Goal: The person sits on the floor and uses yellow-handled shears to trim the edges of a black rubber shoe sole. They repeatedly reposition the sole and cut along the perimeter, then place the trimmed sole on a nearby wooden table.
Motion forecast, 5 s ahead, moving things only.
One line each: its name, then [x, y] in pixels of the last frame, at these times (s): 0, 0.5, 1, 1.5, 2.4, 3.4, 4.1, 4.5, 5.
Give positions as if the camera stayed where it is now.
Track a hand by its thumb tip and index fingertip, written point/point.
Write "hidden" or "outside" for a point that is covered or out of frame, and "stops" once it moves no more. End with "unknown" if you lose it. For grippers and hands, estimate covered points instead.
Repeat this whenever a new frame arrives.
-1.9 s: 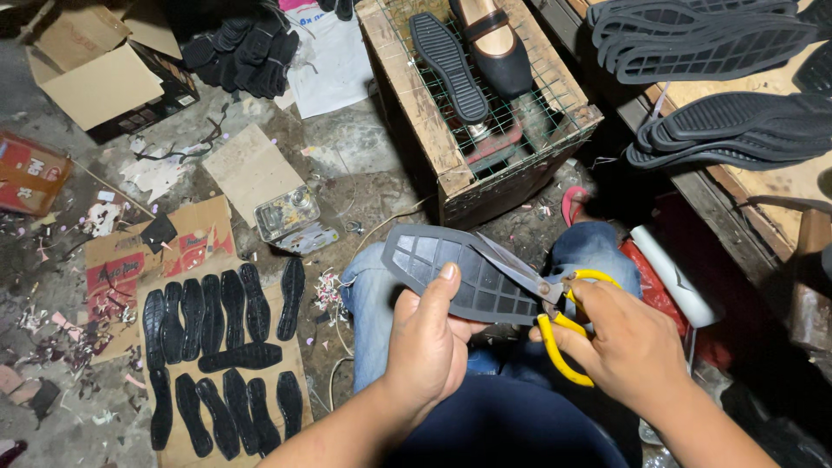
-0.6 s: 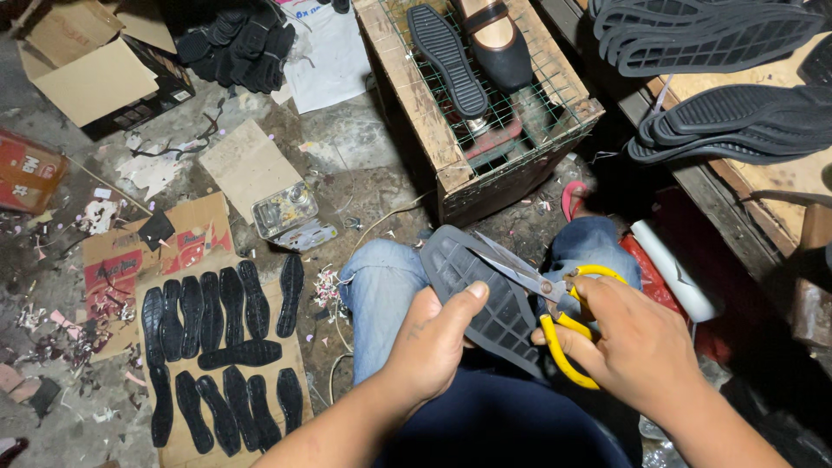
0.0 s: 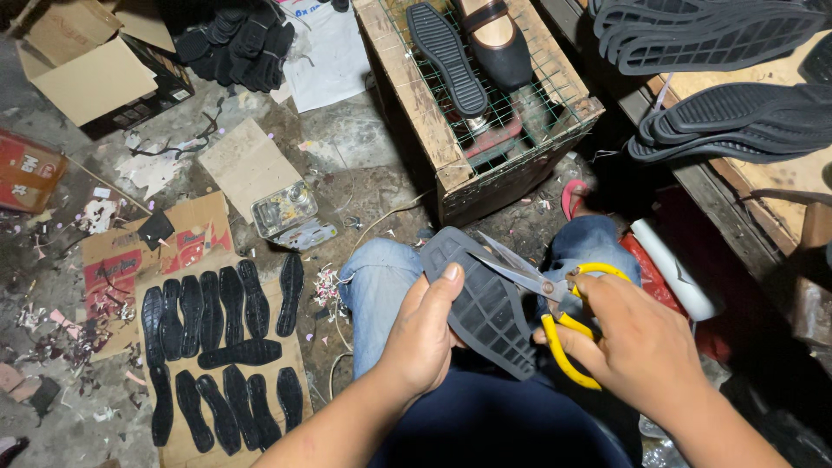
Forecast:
black rubber shoe sole: [484, 304] [488, 309] [495, 309] [496, 310] [438, 310] [427, 316] [541, 359] [474, 272] [429, 257]
yellow-handled shears: [551, 291] [552, 294] [555, 286] [554, 290] [564, 303] [552, 314] [603, 269] [573, 318] [563, 335]
left hand: [451, 270]/[482, 269] [458, 273]/[495, 274] [475, 282]/[509, 282] [472, 278]/[506, 280] [394, 214]/[423, 240] [384, 214]/[430, 235] [488, 368]/[508, 321] [477, 292]/[480, 274] [443, 275]/[453, 260]
right hand: [557, 334]/[579, 284] [555, 334]/[579, 293] [559, 329]/[581, 278] [559, 328]/[582, 289] [575, 342]/[564, 307] [563, 352]/[551, 317] [568, 329]/[565, 288] [553, 363]/[566, 301] [569, 374]/[575, 328]

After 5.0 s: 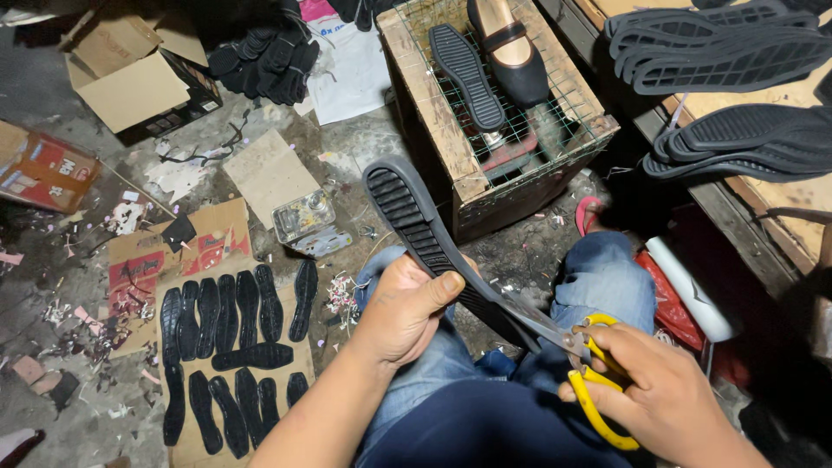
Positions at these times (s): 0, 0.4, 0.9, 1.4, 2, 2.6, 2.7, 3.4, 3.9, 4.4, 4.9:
black rubber shoe sole: [445, 263] [445, 265] [448, 267] [452, 271] [456, 277] [519, 343] [522, 331] [482, 310] [496, 304] [500, 307] [503, 306]
yellow-handled shears: [575, 346] [572, 347] [569, 345] [565, 340] [562, 346] [579, 308] [594, 312] [582, 282] [561, 294] stops
left hand: [458, 280]/[467, 266] [459, 282]/[468, 267] [460, 283]/[467, 269] [465, 289]/[473, 274] [468, 294]/[476, 280] [513, 330]/[523, 307] [496, 289]/[462, 239] [445, 249]/[514, 222] [446, 267]/[497, 222] [446, 270]/[499, 226] [454, 274]/[508, 231]
right hand: [580, 386]/[587, 340] [580, 388]/[581, 343] [574, 389]/[580, 341] [566, 387]/[577, 336] [576, 383]/[572, 346] [555, 364]/[549, 323] [550, 368]/[551, 321] [577, 326]/[602, 279] [552, 332]/[579, 293] [560, 333]/[582, 293] [559, 329]/[584, 290]

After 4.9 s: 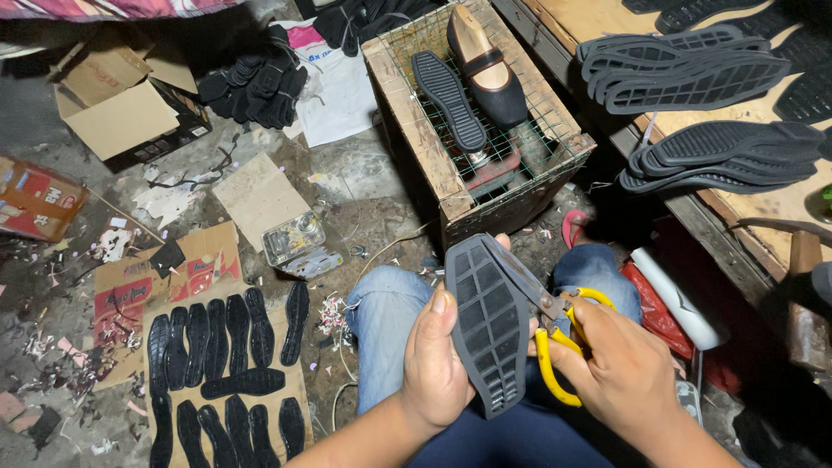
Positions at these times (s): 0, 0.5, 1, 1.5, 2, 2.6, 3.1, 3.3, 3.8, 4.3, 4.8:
black rubber shoe sole: [489, 322] [490, 323] [489, 323] [486, 331] [482, 343] [479, 353] [475, 356] [474, 351] [470, 316] [510, 322] [398, 302]
yellow-handled shears: [551, 308] [553, 305] [554, 306] [593, 296] [591, 309] [588, 316] [586, 317] [587, 318] [617, 309] [611, 280] [575, 315]
left hand: [440, 292]/[492, 248] [443, 296]/[495, 255] [444, 289]/[498, 254] [485, 303]/[498, 262] [486, 318]/[510, 273] [488, 332]/[517, 286] [486, 337]/[520, 295] [483, 335]/[513, 300] [467, 321]/[488, 307] [520, 374]/[504, 359] [437, 300]/[425, 251]
right hand: [546, 343]/[569, 304] [548, 340]/[571, 299] [551, 345]/[570, 310] [589, 340]/[623, 282] [596, 356]/[624, 302] [598, 361]/[621, 303] [595, 360]/[621, 302] [594, 362]/[621, 310] [609, 350]/[603, 309] [558, 318]/[574, 286] [549, 357]/[559, 309]

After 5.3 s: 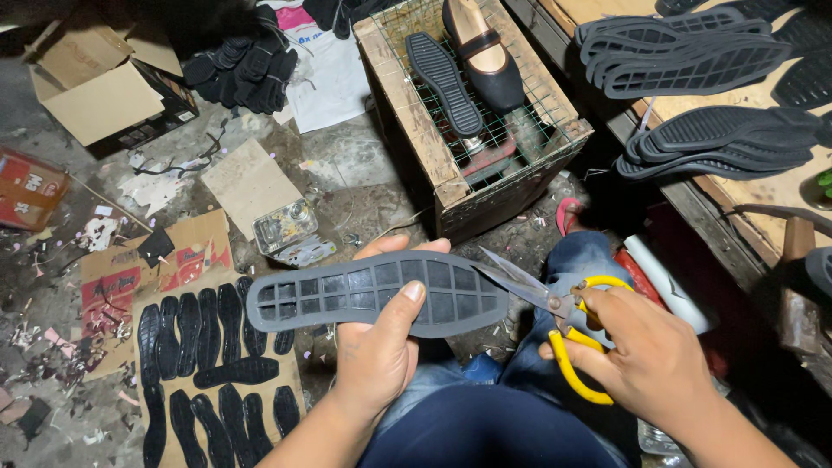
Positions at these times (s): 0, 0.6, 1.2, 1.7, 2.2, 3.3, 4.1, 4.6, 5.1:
black rubber shoe sole: [380, 292] [382, 289] [385, 286] [408, 292] [404, 290] [414, 296] [417, 298] [429, 303] [417, 289]
left hand: [416, 290]/[401, 240] [415, 287]/[407, 240] [420, 286]/[417, 241] [441, 297]/[439, 249] [434, 292]/[433, 245] [447, 307]/[451, 258] [457, 316]/[460, 261] [465, 326]/[471, 259] [465, 322]/[465, 256]
right hand: [554, 351]/[582, 299] [559, 355]/[582, 299] [566, 360]/[586, 313] [559, 358]/[582, 300] [564, 356]/[586, 302] [561, 362]/[582, 308] [564, 365]/[583, 313] [559, 359]/[578, 307] [579, 343]/[594, 306]

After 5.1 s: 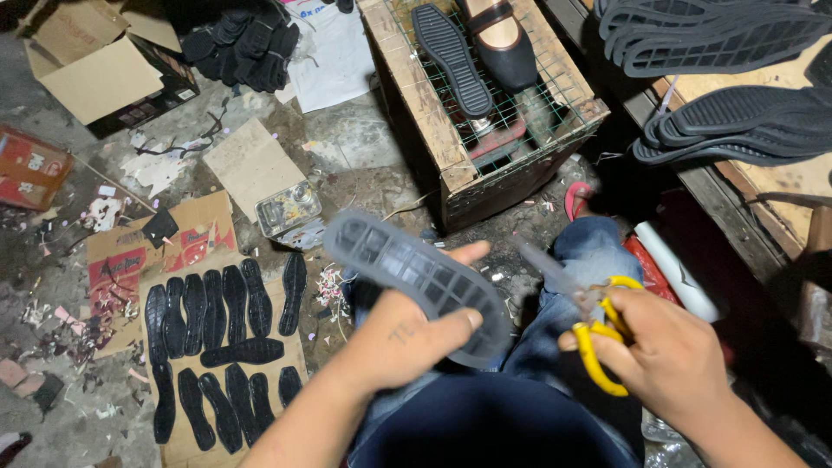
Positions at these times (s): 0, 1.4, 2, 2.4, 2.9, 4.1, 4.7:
black rubber shoe sole: [421, 278] [439, 245] [446, 249] [443, 250] [453, 260] [423, 300] [459, 265]
yellow-handled shears: [582, 300] [577, 286] [560, 294] [560, 299] [555, 298] [567, 295] [549, 298]
left hand: [470, 313]/[472, 245] [443, 255]/[424, 204] [459, 266]/[437, 214] [458, 268]/[436, 217] [470, 282]/[450, 229] [400, 224]/[441, 235] [459, 266]/[457, 236]
right hand: [587, 335]/[604, 297] [568, 332]/[592, 285] [559, 331]/[575, 290] [562, 336]/[571, 298] [556, 335]/[572, 290] [570, 331]/[575, 299] [547, 335]/[566, 290]

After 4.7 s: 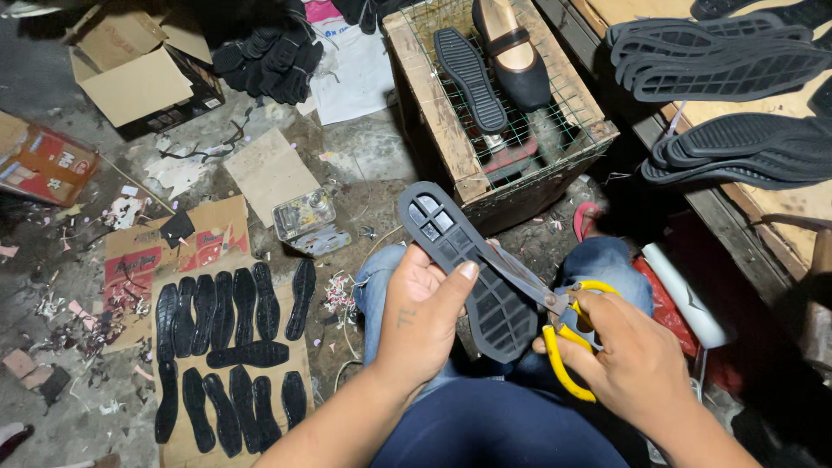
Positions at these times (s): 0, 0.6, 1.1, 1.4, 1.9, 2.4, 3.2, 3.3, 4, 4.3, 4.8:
black rubber shoe sole: [472, 266] [476, 282] [481, 278] [481, 282] [479, 275] [490, 286] [500, 295] [502, 297] [505, 299] stops
left hand: [472, 266]/[471, 239] [470, 269]/[469, 246] [473, 272]/[480, 252] [473, 274]/[480, 254] [469, 276]/[484, 256] [480, 282]/[493, 264] [441, 270]/[494, 251] [440, 270]/[495, 252] [453, 279]/[505, 275] stops

